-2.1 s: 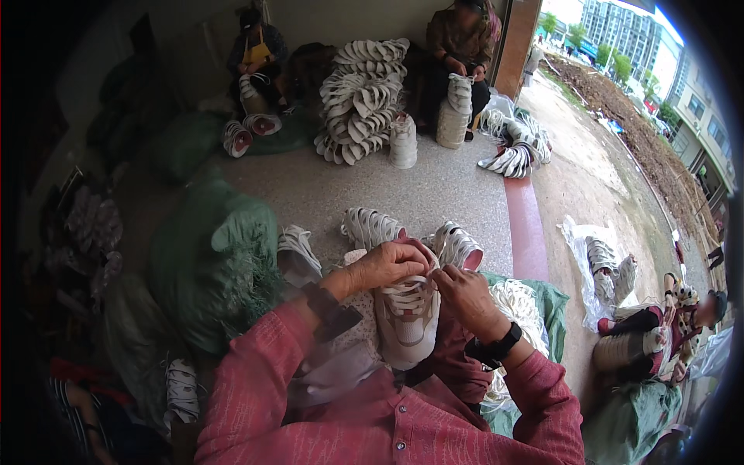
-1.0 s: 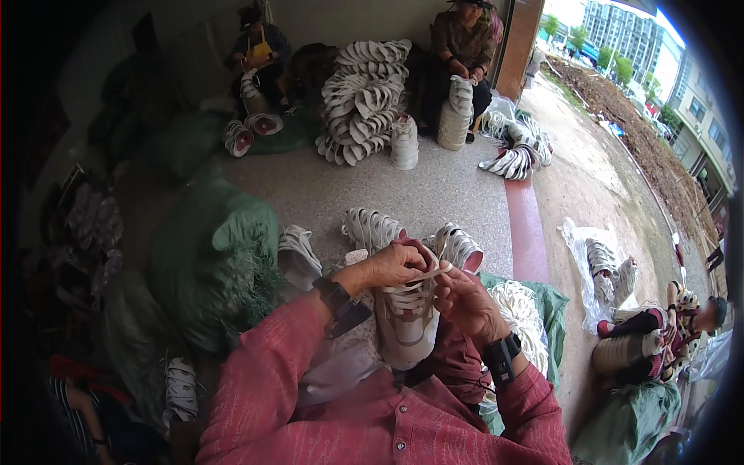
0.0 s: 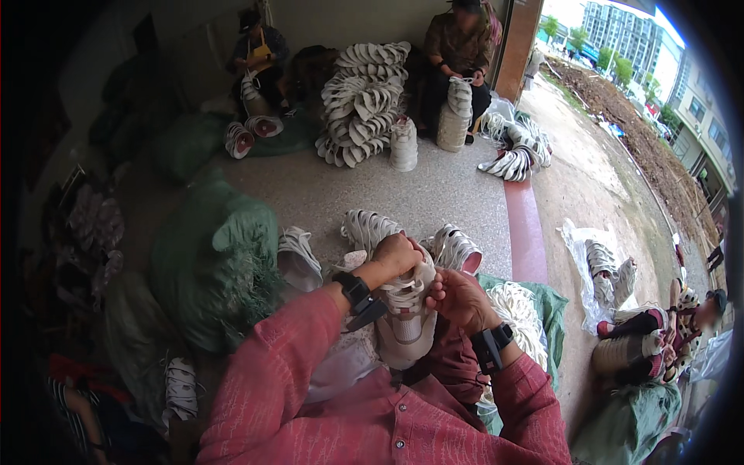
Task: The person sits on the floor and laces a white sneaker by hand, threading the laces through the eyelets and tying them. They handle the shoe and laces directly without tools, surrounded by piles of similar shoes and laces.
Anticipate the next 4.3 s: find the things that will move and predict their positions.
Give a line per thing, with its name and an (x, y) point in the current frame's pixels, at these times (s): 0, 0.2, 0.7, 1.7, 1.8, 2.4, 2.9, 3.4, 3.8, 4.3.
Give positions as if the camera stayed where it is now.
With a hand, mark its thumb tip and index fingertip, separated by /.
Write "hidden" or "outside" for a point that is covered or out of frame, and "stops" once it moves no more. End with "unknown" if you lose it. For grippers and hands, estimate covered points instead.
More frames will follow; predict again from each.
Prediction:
white shoelace: (407, 287) (406, 287) (408, 287) (408, 284) (405, 285) (397, 282) (395, 280) (400, 283) (401, 280) (383, 275)
left hand: (416, 257)/(407, 258) (413, 259)/(409, 251) (416, 273)/(423, 266) (423, 248)/(415, 265) (411, 245)/(408, 253) (363, 285)/(373, 292) (375, 264)/(384, 264) (406, 270)/(403, 278) (396, 263)/(399, 272) (292, 239)/(300, 229)
right hand: (442, 268)/(438, 277) (442, 273)/(435, 276) (430, 278)/(436, 272) (449, 281)/(451, 258) (448, 287)/(446, 257) (439, 287)/(441, 281) (437, 278)/(447, 274) (436, 275)/(449, 273) (436, 279)/(458, 277) (440, 271)/(440, 269)

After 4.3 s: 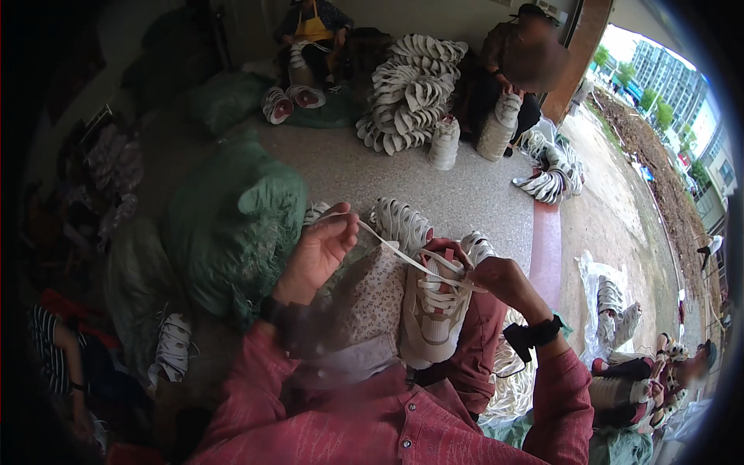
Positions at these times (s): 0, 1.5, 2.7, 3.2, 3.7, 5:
white shoelace: (425, 272) (414, 277) (431, 282) (427, 284) (424, 287) hidden
left hand: (338, 216)/(347, 208) (382, 212)/(405, 224) (410, 274)/(407, 279) (409, 274)/(404, 278) (411, 274)/(408, 283) (465, 275)/(459, 279)
right hand: (475, 278)/(476, 276) (473, 289)/(477, 287) (443, 271)/(440, 269) (432, 275)/(429, 269) (431, 277)/(426, 269) (387, 258)/(392, 256)

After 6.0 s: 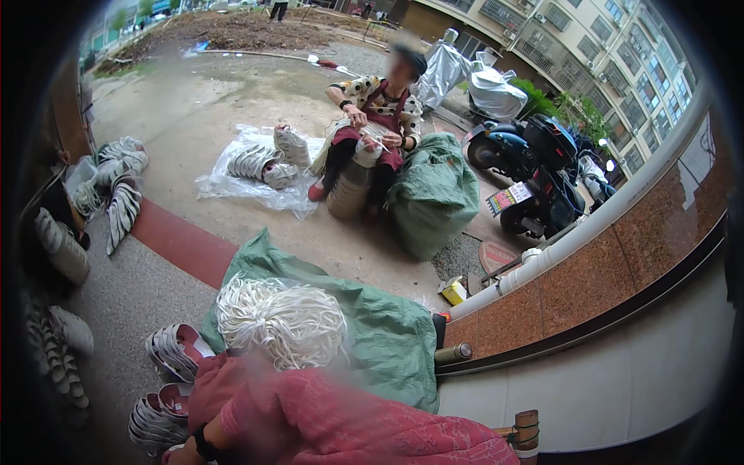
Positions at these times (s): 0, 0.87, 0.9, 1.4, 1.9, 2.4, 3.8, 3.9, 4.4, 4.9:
right hand: outside outside outside outside/(196, 464) outside outside (187, 460)/(190, 460) (179, 448)/(184, 451) (189, 436)/(189, 433) (192, 439)/(192, 438)

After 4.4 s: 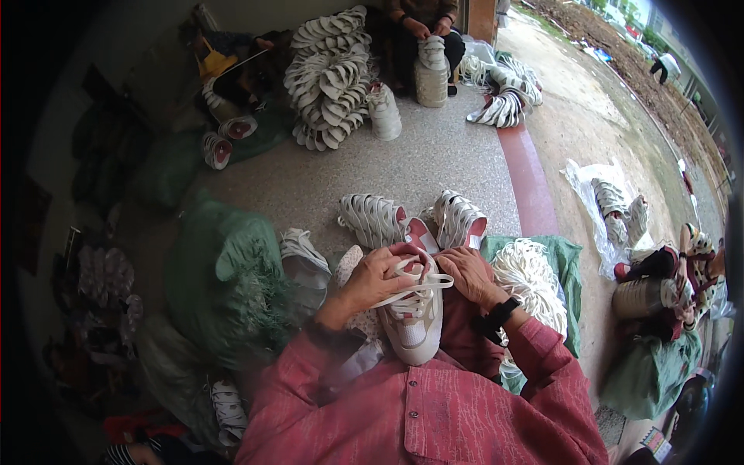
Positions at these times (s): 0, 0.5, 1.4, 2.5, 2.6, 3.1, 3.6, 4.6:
stack of laced white sneaker uppers: (412, 308) (340, 298) (408, 305) (309, 305) (310, 303) (319, 293) (409, 311) (429, 220)
white shoelace: (412, 291) (408, 296) (402, 305) (268, 320) (268, 318) (289, 309) (395, 314) (395, 236)
stack of unlaced white sneaker uppers: hidden hidden hidden (411, 311) (413, 309) (466, 236) (489, 294) (405, 308)
left hand: (411, 284)/(409, 272) (310, 287)/(315, 278) (401, 295)/(405, 283) (274, 310)/(278, 290) (275, 306)/(278, 287) (295, 292)/(301, 275) (393, 299)/(404, 292) (405, 213)/(415, 190)
right hand: (444, 263)/(437, 261) (442, 266)/(434, 265) (442, 264)/(434, 264) (418, 283)/(416, 276) (420, 283)/(416, 276) (520, 221)/(505, 186) (508, 276)/(501, 235) (502, 235)/(474, 221)

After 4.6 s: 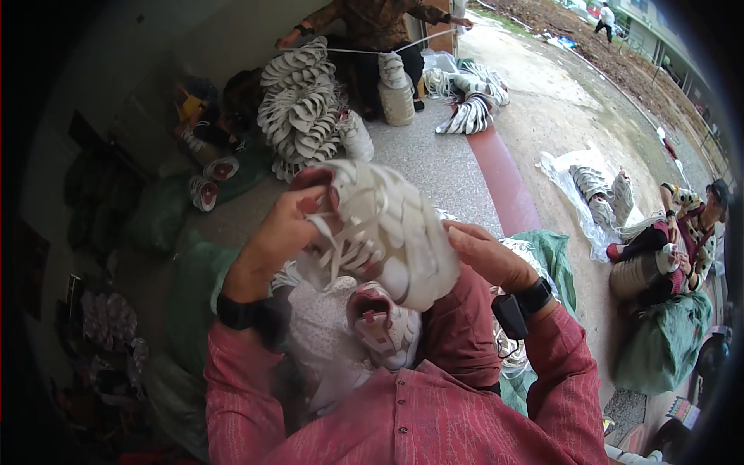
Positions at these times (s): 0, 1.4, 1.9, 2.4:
stack of laced white sneaker uppers: (378, 232) (444, 232) (443, 231) (428, 225)
left hand: (345, 228)/(354, 206) (329, 298)/(327, 291) (332, 299)/(331, 292) (357, 294)/(350, 287)
right hand: (446, 234)/(425, 227) (453, 243)/(454, 245) (452, 251)/(456, 249) (455, 250)/(453, 242)

